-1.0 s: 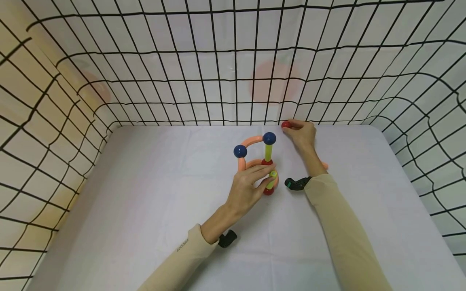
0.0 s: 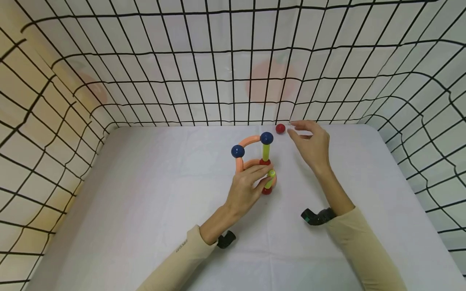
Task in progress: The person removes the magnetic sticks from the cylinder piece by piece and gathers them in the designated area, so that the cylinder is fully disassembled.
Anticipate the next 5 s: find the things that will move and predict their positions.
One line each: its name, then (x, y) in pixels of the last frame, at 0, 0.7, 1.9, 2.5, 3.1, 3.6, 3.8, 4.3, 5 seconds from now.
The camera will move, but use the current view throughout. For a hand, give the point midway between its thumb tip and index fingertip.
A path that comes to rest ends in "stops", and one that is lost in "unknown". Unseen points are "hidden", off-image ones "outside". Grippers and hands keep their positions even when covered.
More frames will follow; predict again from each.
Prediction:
lime green straight magnetic stick: (270, 179) (270, 179) (278, 185) (281, 187) (282, 186) (333, 146) (343, 145) (347, 160) (346, 162)
left hand: (275, 172) (276, 175) (273, 188) stops
right hand: (293, 126) (277, 174) (284, 185) (281, 191) (285, 189) (336, 148) (348, 145) (349, 159) (345, 161)

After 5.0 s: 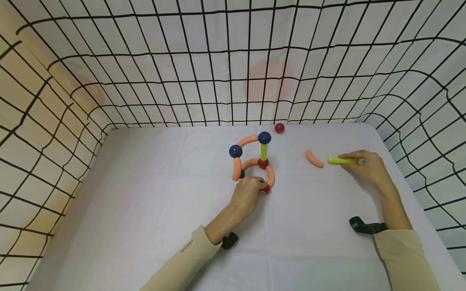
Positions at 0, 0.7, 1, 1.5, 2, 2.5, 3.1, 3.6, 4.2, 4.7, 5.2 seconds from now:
orange curved magnetic stick: (237, 169) (237, 169) (237, 169) (237, 169) (237, 169) (237, 169) (247, 174) (251, 176) (257, 178) stops
orange curved magnetic stick: (248, 140) (248, 140) (248, 140) (248, 140) (248, 140) (247, 140) (243, 142) (240, 145) (237, 152) stops
left hand: (270, 187) (269, 188) (279, 191) (228, 191) (235, 170) (243, 170) (244, 175) (245, 178) (245, 180) (244, 163) (251, 169)
right hand: (343, 160) (342, 157) (338, 148) (292, 162) (269, 183) (266, 188) (274, 181) (275, 179) (277, 170) (263, 168) (262, 175)

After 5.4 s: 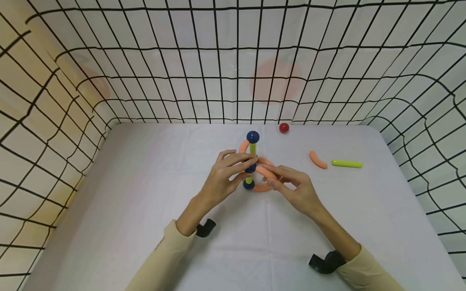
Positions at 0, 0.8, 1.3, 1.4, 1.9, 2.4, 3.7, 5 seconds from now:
orange curved magnetic stick: (267, 174) (296, 152) (308, 156) (309, 158) (308, 163) (306, 162) hidden (310, 161)
right hand: (270, 174) (300, 151) (309, 154) (310, 156) (313, 162) (311, 163) (299, 160) (273, 185)

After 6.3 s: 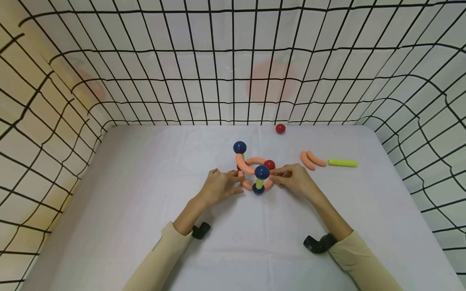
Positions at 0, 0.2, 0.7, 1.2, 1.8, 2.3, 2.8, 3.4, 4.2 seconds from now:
orange curved magnetic stick: (243, 166) (244, 167) (245, 169) (248, 171) (253, 170) (254, 168) (254, 168) (254, 168) (250, 167)
left hand: (247, 184) (248, 187) (235, 167) (252, 170) (255, 164) stops
right hand: (274, 176) (275, 175) (279, 159) (268, 172) (269, 173) (271, 170) stops

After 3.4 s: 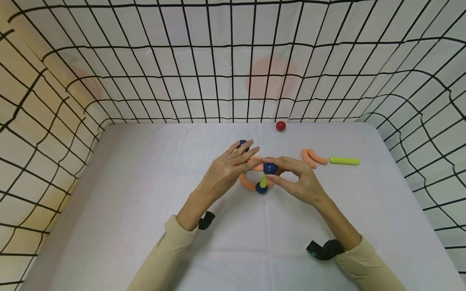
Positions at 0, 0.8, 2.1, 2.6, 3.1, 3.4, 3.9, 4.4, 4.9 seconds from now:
orange curved magnetic stick: (254, 167) (250, 166) (244, 169) (244, 169) (244, 167) (244, 164) stops
left hand: (258, 162) (255, 162) (250, 157) (250, 157) (249, 155) (244, 152) (236, 152) (241, 164) (242, 166)
right hand: (270, 170) (273, 169) (270, 169) (270, 170) (271, 170) (272, 169) (279, 164) (278, 173) (274, 180)

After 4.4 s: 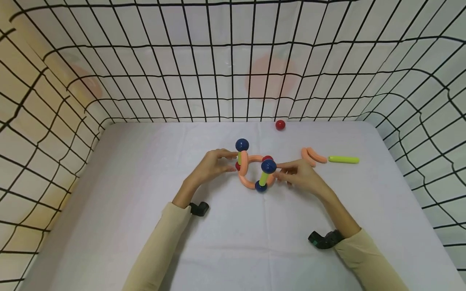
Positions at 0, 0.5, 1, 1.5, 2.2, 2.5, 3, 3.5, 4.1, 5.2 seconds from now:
orange curved magnetic stick: (244, 162) (244, 162) (244, 166) (247, 169) (252, 171) (252, 171) (252, 172) (252, 172) (252, 171) (258, 173)
left hand: (240, 163) (242, 165) (240, 167) (240, 168) (240, 172) (240, 174) (233, 147) (250, 160) stops
right hand: (277, 172) (274, 179) (274, 175) (275, 174) (276, 171) (276, 171) (299, 139) (264, 165) (254, 171) (262, 172)

